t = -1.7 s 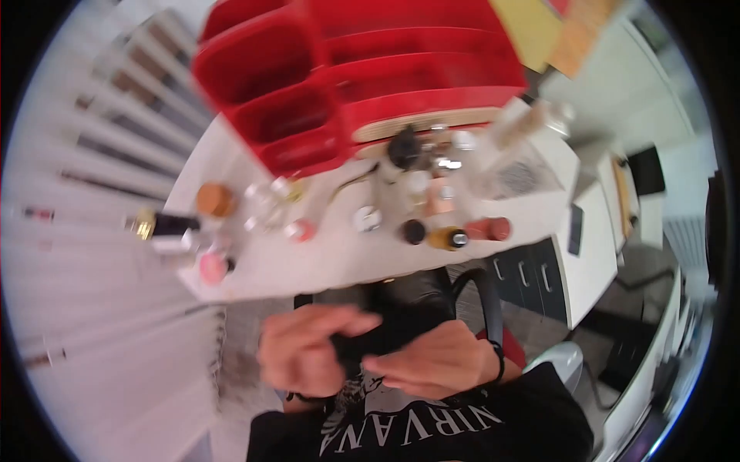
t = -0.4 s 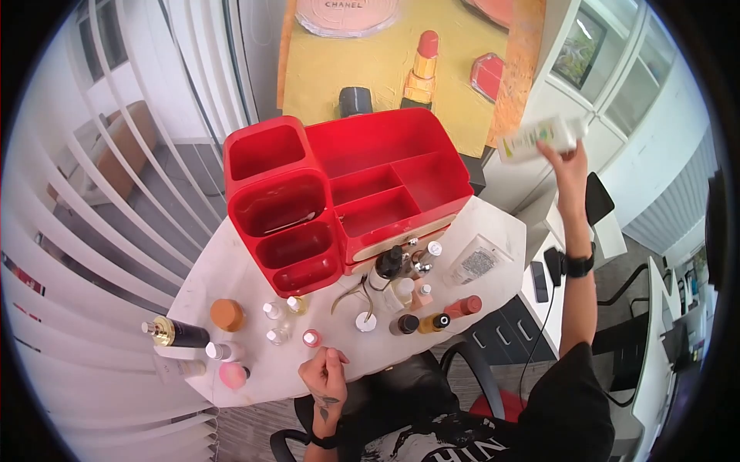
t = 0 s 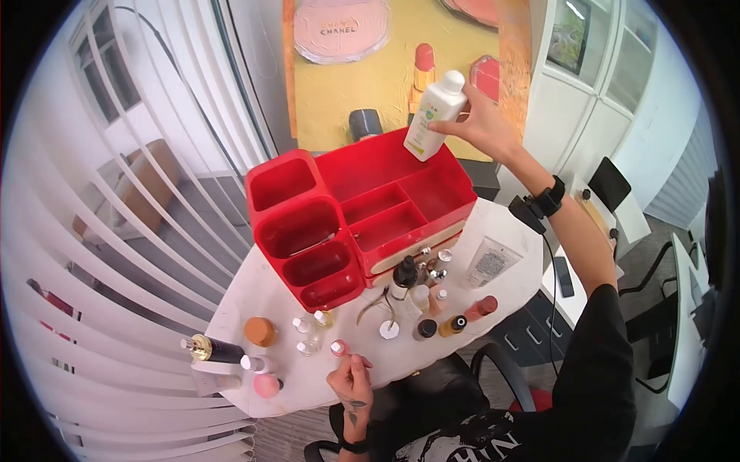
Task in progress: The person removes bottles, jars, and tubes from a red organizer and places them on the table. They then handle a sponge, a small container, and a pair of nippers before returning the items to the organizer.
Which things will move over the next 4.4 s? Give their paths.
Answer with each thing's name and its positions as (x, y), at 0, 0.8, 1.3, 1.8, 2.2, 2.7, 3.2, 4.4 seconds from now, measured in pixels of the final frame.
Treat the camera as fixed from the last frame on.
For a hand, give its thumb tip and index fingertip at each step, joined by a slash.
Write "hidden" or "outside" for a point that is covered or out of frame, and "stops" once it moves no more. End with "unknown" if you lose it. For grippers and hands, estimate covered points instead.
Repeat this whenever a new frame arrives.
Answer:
white lotion bottle with green logo: (434, 118) (426, 135) stops
white tube with grey print: (490, 261) (487, 263) (458, 112) (401, 133) (396, 138) stops
navy bottle with gold cap: (215, 350) (215, 350) (215, 350) (215, 350) (215, 350) (214, 348) (192, 347) (360, 147)
plain white cream tube: (215, 382) (215, 382) (215, 382) (215, 382) (215, 382) (218, 374) (204, 373) (343, 158)
left hand: (353, 353)/(367, 367) (357, 354)/(369, 368) (354, 353)/(368, 366) (356, 366)/(366, 375) (216, 408)/(191, 407) (222, 353)/(187, 347) (189, 344)/(165, 333) (379, 148)/(358, 125)
right hand: (432, 128)/(442, 87) (498, 250)/(504, 244) (480, 78)/(483, 91) (409, 111)/(417, 92) (546, 197)/(542, 191) (530, 250)/(522, 258) (531, 252)/(519, 264) (527, 254)/(518, 269)

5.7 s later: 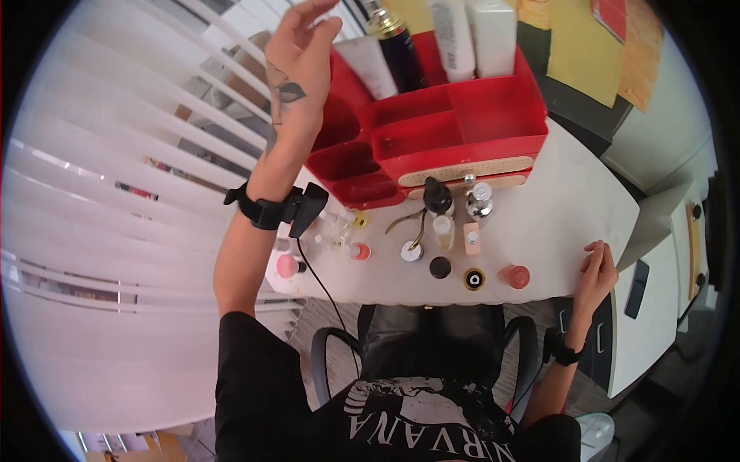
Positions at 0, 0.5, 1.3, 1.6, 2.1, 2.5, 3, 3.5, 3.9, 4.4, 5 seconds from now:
pale pink pump bottle with silver collar: (287, 244) (287, 244) (287, 244) (283, 244) (246, 242) (276, 219) (291, 142) (314, 167) (341, 169) (337, 170) (350, 192)
left hand: (327, 23)/(329, 5) (249, 226)/(240, 200) (302, 259)/(275, 241) (293, 248)/(278, 239) (234, 242)/(235, 230) (268, 224)/(260, 203) (293, 156)/(277, 134) (314, 176)/(295, 153) (334, 184)/(323, 163) (324, 188)/(314, 170) (331, 206)/(322, 186)

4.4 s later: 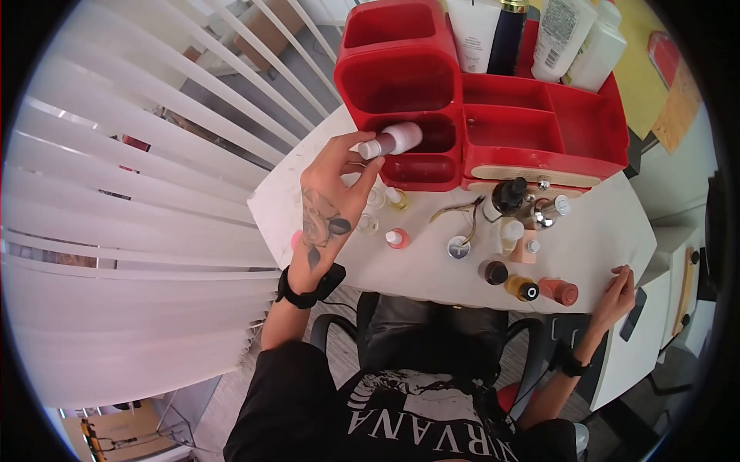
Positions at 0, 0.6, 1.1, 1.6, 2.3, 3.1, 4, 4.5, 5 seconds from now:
pale pink pump bottle with silver collar: (392, 141) (405, 171) (406, 141) (423, 171) (414, 171) stops
round orange jar: (323, 184) (323, 184) (323, 184) (323, 184) (323, 184) (323, 184) (291, 47) (273, 18) (382, 34)
left hand: (381, 162)/(372, 137) (390, 186)/(384, 159) (392, 163)/(387, 141) (400, 188)/(404, 168) (301, 246)/(287, 215) (354, 153)/(361, 130) (273, 53)/(259, 32) (250, 10)/outside (382, 22)/(381, 6)

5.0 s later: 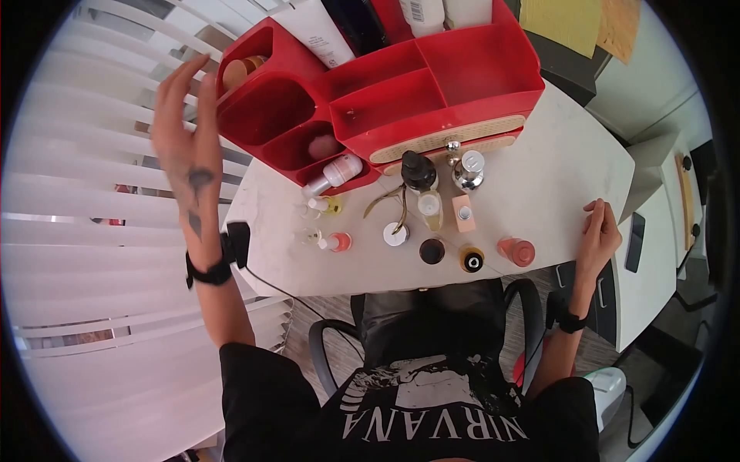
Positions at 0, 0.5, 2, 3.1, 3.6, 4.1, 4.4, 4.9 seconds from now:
black spray bottle with white label: (419, 172) (418, 170) (448, 24) stops
shiny silver bottle: (468, 171) (469, 170) (498, 21) stops
clear bottle with frosted cap: (430, 209) (430, 209) (430, 209) (429, 210) (427, 146) (451, 53) (454, 65) (454, 65)
square peach foundation bottle: (464, 213) (464, 213) (464, 213) (500, 179) (566, 139) (522, 68) stops
left hand: (214, 77)/(215, 60) (413, 185)/(405, 154) (412, 136)/(398, 95) (431, 239)/(431, 190) (439, 186)/(416, 116) (469, 77)/(434, 21) (469, 61)/outside (491, 11)/outside
right hand: (599, 199)/(586, 209) (481, 188)/(471, 155) (504, 5)/outside (517, 201)/(505, 163) (576, 170)/(581, 105) (535, 69)/(523, 38) (538, 42)/(530, 11) (511, 16)/(493, 8)

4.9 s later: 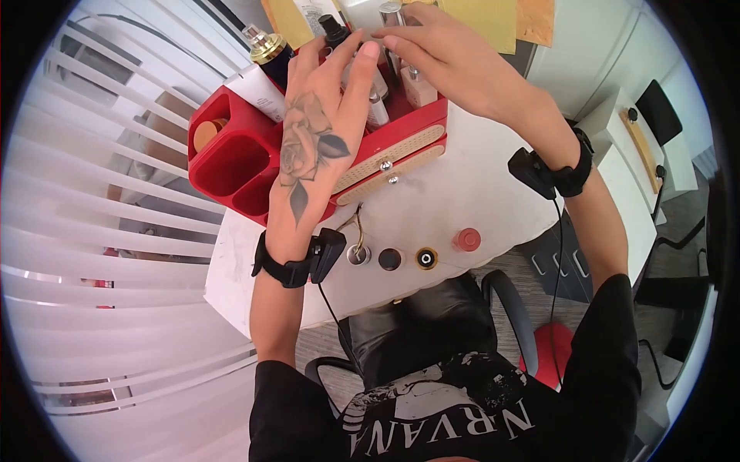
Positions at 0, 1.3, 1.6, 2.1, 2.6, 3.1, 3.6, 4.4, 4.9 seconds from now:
white bottle with dark cap: (391, 259) (393, 259) (362, 235) (399, 96) (394, 101) (391, 94) stops
yellow bottle with black cap: (427, 258) (427, 258) (444, 226) (500, 105) (383, 51) (367, 62) hidden hidden hidden
metal cuticle nippers: (356, 219) (356, 219) (356, 219) (356, 219) (356, 219) (356, 219) (356, 219) (359, 239) (382, 230)
left hand: (375, 51)/(358, 34) (391, 274)/(395, 246) (356, 257)/(352, 226) (389, 103)/(396, 73) (379, 102)/(382, 75) (301, 202)/(295, 176) (280, 305)/(270, 294) (353, 286)/(345, 270) (355, 286)/(350, 271)
right hand: (398, 47)/(388, 43) (459, 297)/(442, 270) (433, 289)/(416, 253) (534, 133)/(529, 95) (391, 56)/(369, 40) (477, 177)/(470, 140) (522, 270)/(548, 227) (372, 239)/(363, 230) (391, 225)/(390, 219)

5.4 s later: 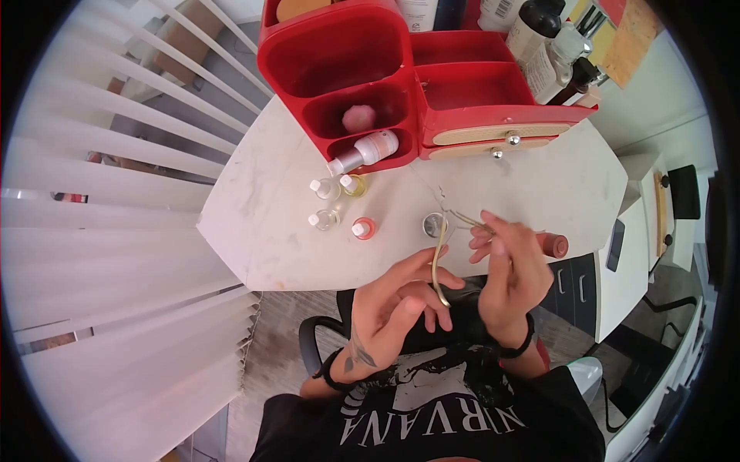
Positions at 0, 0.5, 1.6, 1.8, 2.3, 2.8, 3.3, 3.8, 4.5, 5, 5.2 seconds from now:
metal cuticle nippers: (447, 229) (441, 272) (451, 266) (462, 264) (492, 269) (477, 244) (466, 236) (464, 231) stops
small coral bottle with white cap: (363, 229) (363, 229) (363, 229) (363, 229) (363, 229) (363, 229) (363, 229) (363, 229) (367, 221) (354, 211) (351, 212)
left hand: (424, 291)/(431, 247) (434, 284)/(438, 256) (430, 285)/(401, 229) (441, 285)/(415, 232) (384, 290)/(391, 275) (308, 254)/(315, 247) (288, 233)/(287, 215) (349, 204)/(314, 171) (363, 199)/(331, 167) (345, 210)/(309, 186) (350, 229)/(314, 203)
right hand: (493, 237)/(487, 214) (431, 304)/(428, 233) (433, 280)/(411, 266) (440, 273)/(421, 261) (456, 260)/(482, 277) (454, 225)/(474, 239) (454, 223)/(466, 233) (453, 223)/(466, 228) stops

